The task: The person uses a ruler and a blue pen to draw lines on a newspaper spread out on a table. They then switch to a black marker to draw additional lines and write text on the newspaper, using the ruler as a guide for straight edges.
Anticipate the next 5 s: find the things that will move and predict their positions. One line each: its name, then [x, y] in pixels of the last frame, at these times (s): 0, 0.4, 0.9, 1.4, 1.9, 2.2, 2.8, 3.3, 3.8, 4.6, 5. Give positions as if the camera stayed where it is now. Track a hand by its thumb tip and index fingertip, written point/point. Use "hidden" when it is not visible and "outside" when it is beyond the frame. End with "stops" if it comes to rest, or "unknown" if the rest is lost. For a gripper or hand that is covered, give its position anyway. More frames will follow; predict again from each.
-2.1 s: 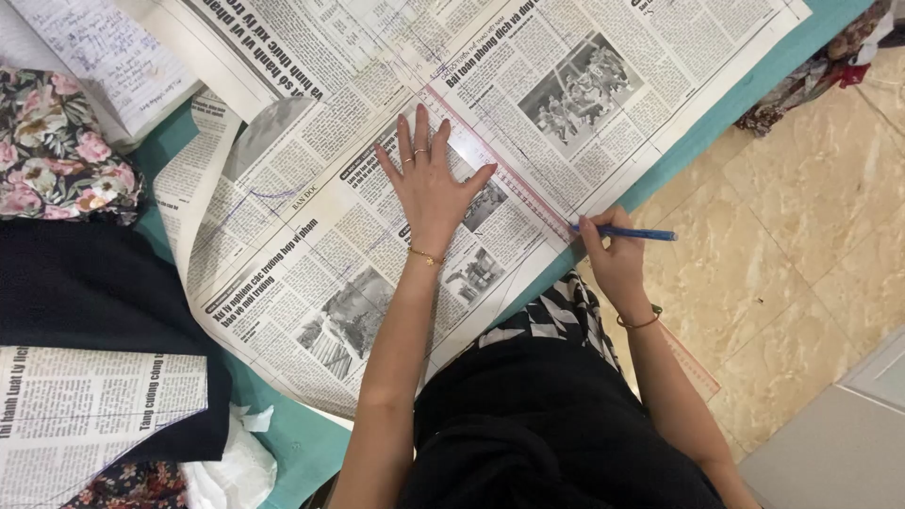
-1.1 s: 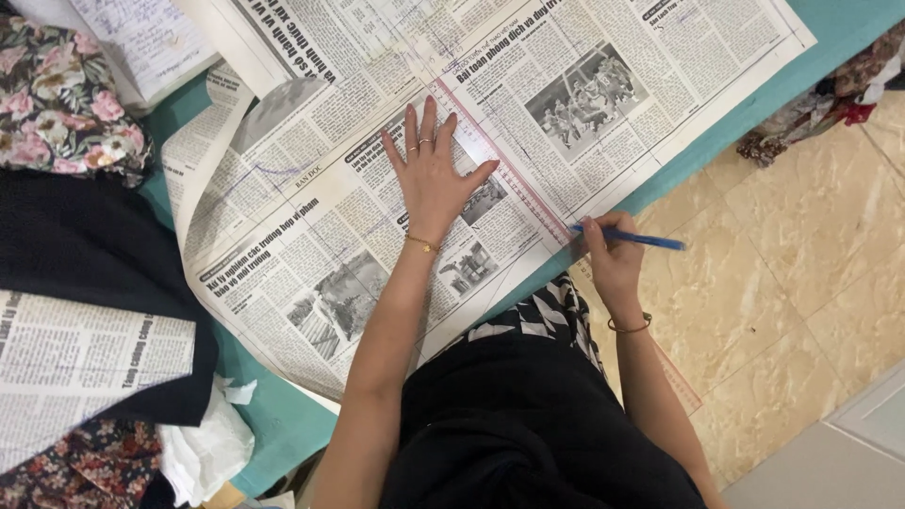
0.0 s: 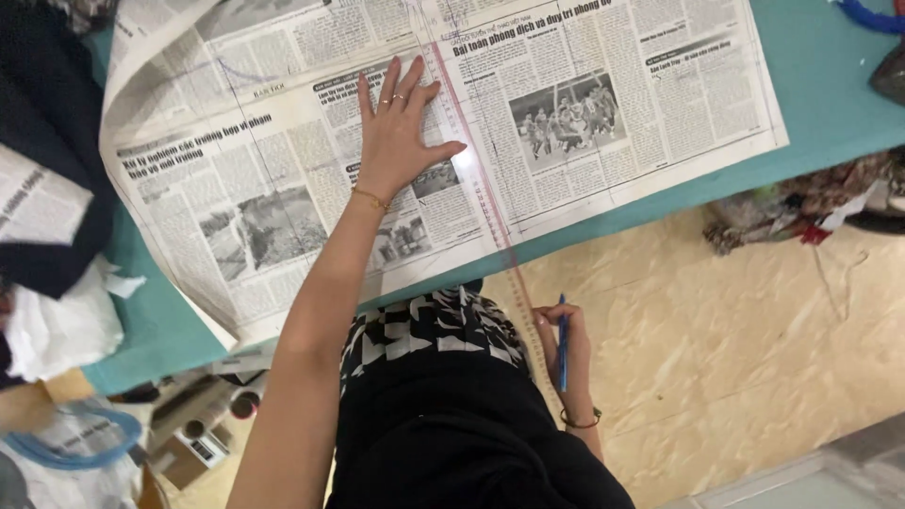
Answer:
clear ruler with red markings: [502, 247] [494, 245] [496, 242] [452, 247] [414, 278] [391, 288] [363, 303] [354, 306] [359, 303] stops
blue pen: [563, 344] [555, 344] [557, 337] [585, 305] [514, 210] [539, 184] [516, 193] [510, 198] [492, 208] [505, 192] [513, 187]
left hand: [464, 148]/[436, 92] [453, 146]/[421, 87] [454, 141]/[420, 80] [361, 238]/[359, 202] [337, 336]/[345, 322] [316, 340]/[307, 331] [292, 351]/[279, 341] [291, 354]/[264, 344] [295, 349]/[275, 343] stops
right hand: [538, 316]/[548, 315] [530, 320]/[535, 321] [537, 313]/[541, 314] [556, 278]/[571, 279] [490, 206]/[486, 186] [501, 188]/[504, 178] [481, 207]/[494, 203] [479, 210]/[494, 206] [468, 215]/[484, 212] [478, 206]/[483, 204] [484, 203]/[492, 201]

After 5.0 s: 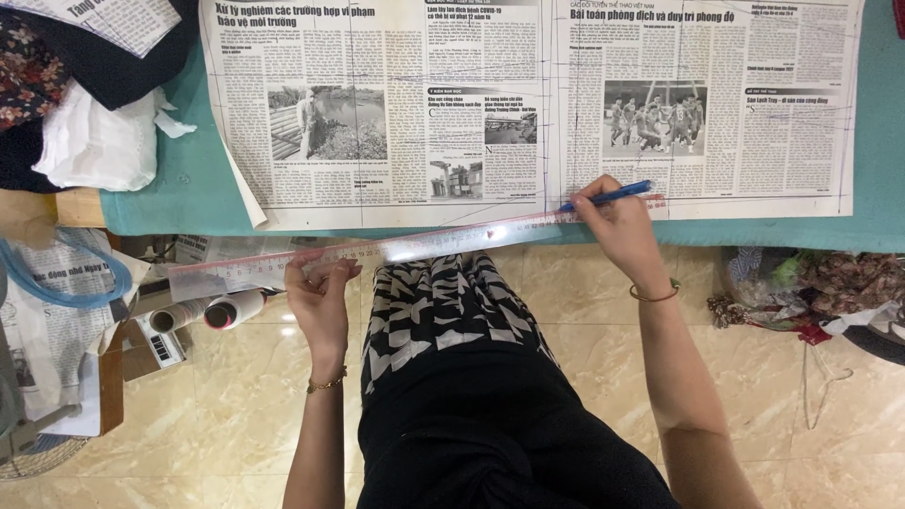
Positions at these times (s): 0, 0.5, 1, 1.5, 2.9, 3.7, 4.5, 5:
clear ruler with red markings: [421, 246] [427, 246] [433, 247] [430, 255] [629, 190] [834, 207] [888, 142] [889, 165]
blue pen: [605, 197] [499, 215] [484, 217] [482, 267] [649, 243] [841, 236] [872, 98] outside
large newspaper pattern sheet: [542, 35] [542, 35] [542, 35] [542, 35] [542, 35] [542, 35] [542, 35] [567, 45]
left hand: [342, 263]/[323, 253] [346, 262]/[328, 255] [349, 261]/[332, 252] [338, 274]/[328, 262] [371, 193]/[351, 148] [393, 183]/[374, 141] [402, 175]/[377, 131] [403, 177]/[372, 133]
right hand: [572, 201]/[578, 203] [487, 218]/[500, 226] [473, 219]/[483, 220] [448, 279]/[454, 258] [619, 227]/[646, 230] [820, 219]/[851, 222] [858, 95]/[881, 91] [901, 67]/[903, 66]

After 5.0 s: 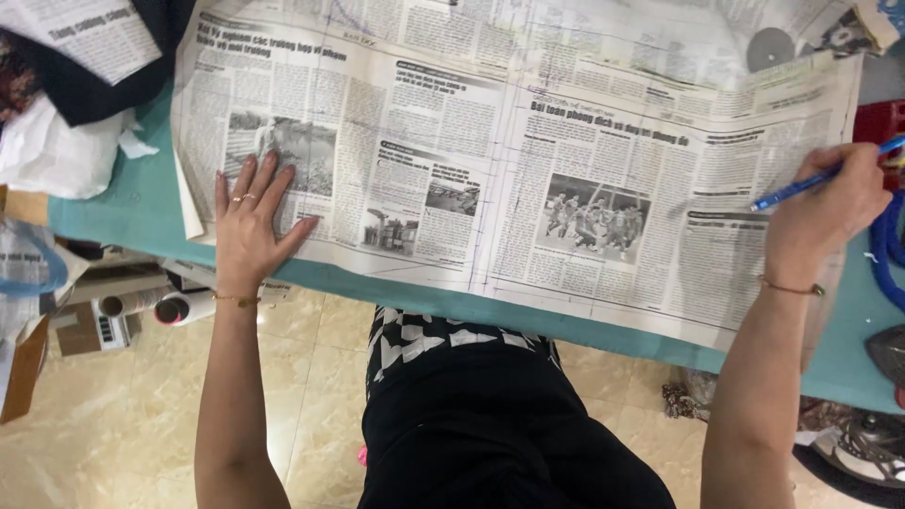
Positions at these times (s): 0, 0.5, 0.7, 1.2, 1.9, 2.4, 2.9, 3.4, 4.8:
clear ruler with red markings: [827, 276] [827, 276] [827, 276] [827, 276] [827, 276] [827, 276] [827, 276] [725, 347] [767, 416]
blue pen: [820, 178] [807, 145] [812, 105] [792, 74] [787, 100] [818, 85] [797, 119] [712, 366] outside
large newspaper pattern sheet: [509, 106] [518, 117] [523, 118] [517, 120] [526, 104] [519, 100] [557, 130] [551, 114] [536, 172]
left hand: [315, 218]/[290, 171] [292, 187]/[232, 163] [270, 189]/[210, 162] [243, 133]/[204, 113] [190, 113]/[182, 110] [194, 132]/[185, 155] [283, 164]/[261, 149] [278, 142]/[241, 111] [312, 211]/[287, 159]
right hand: [817, 176]/[817, 176] [789, 141]/[810, 139] [792, 105]/[812, 103] [801, 74]/[802, 56] [760, 92]/[798, 89] [839, 67]/[833, 76] [801, 94]/[835, 86] [698, 343]/[727, 354] [662, 486]/[655, 508]

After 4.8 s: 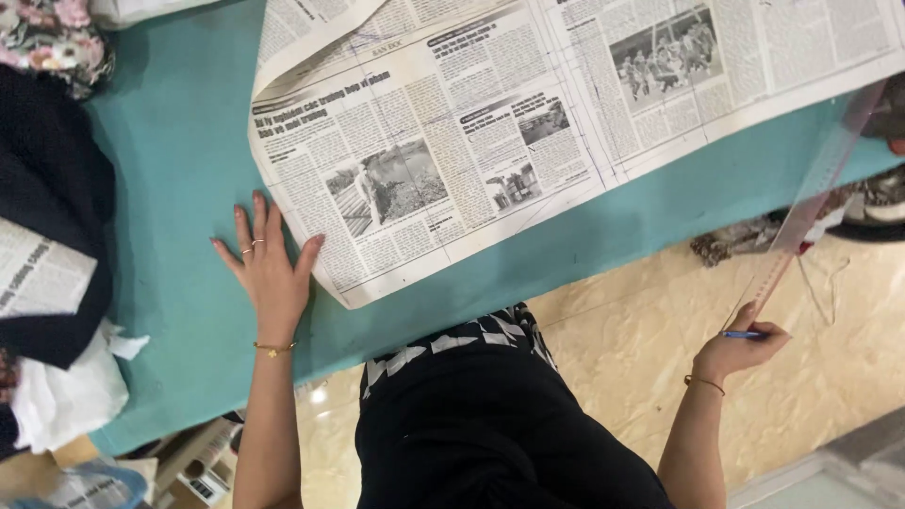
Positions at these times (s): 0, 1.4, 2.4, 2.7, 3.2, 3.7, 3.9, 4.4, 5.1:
clear ruler with red markings: [809, 198] [462, 234] [418, 259] [431, 259] [479, 230] [417, 230] [406, 223] [442, 229] [557, 259]
blue pen: [747, 335] [537, 300] [500, 305] [512, 306] [544, 324] [508, 322] [505, 323] [531, 321] [601, 342]
left hand: [321, 238]/[271, 203] [306, 230]/[271, 201] [95, 220]/[129, 226] [203, 217]/[239, 215] [376, 252]/[396, 258] [387, 244]/[394, 217] [402, 247]/[422, 227] [462, 282]/[476, 258] [487, 306]/[494, 283]
right hand: [752, 305]/[756, 327] [520, 278]/[534, 288] [476, 291]/[493, 294] [487, 292]/[504, 296] [531, 301]/[543, 306] [490, 297]/[498, 296] [487, 299]/[494, 298] [507, 303]/[520, 307] [585, 315]/[597, 328]

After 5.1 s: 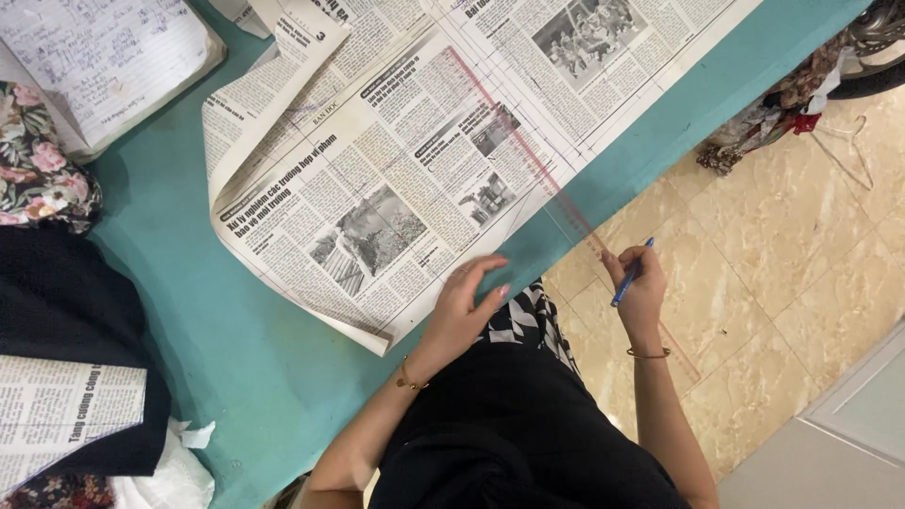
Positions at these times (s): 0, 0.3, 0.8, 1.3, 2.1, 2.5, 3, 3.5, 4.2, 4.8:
clear ruler with red markings: [559, 212] [533, 215] [525, 220] [550, 210] [555, 209] [537, 232] [505, 280] [479, 267] [464, 267] [459, 272]
blue pen: [632, 273] [609, 270] [608, 273] [625, 262] [629, 257] [606, 280] [583, 312] [557, 304] [535, 312] [533, 312]
large newspaper pattern sheet: [455, 28] [455, 28] [455, 28] [455, 28] [474, 16] [468, 30] [486, 52] stops
left hand: [506, 288]/[504, 264] [518, 307]/[516, 284] [516, 301]/[511, 277] [522, 289]/[514, 263] [280, 132]/[238, 101] [292, 161]/[287, 151] [324, 171]/[275, 148] [375, 182]/[338, 149] [372, 181]/[326, 141] [371, 180]/[327, 140]
right hand: [606, 254]/[623, 261] [583, 252]/[600, 259] [579, 257]/[598, 262] [599, 247]/[616, 252] [600, 241]/[616, 248] [579, 267]/[591, 268] [555, 306]/[568, 304] [533, 298]/[545, 299] [513, 302]/[525, 301] [507, 305]/[523, 301]

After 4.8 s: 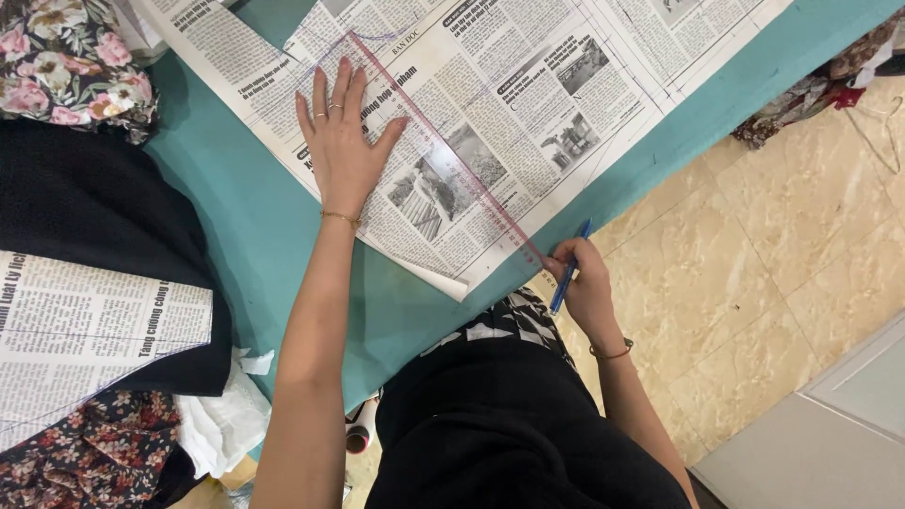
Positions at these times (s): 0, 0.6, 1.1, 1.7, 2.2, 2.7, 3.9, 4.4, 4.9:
clear ruler with red markings: [495, 223] [494, 220] [494, 209] [707, 136] [763, 7] outside [662, 51] [665, 70] [690, 41]
blue pen: [570, 269] [567, 267] [572, 273] [820, 161] outside outside hidden hidden hidden
left hand: [407, 120]/[362, 73] [406, 117]/[364, 66] [398, 119]/[353, 64] [727, 165]/[715, 129] [806, 9]/outside outside [738, 57]/[696, 46] [747, 70]/[699, 66] [784, 39]/[738, 25]
right hand: [543, 261]/[560, 257] [542, 259]/[557, 254] [550, 257]/[566, 263] [786, 149]/[812, 152] outside outside unknown

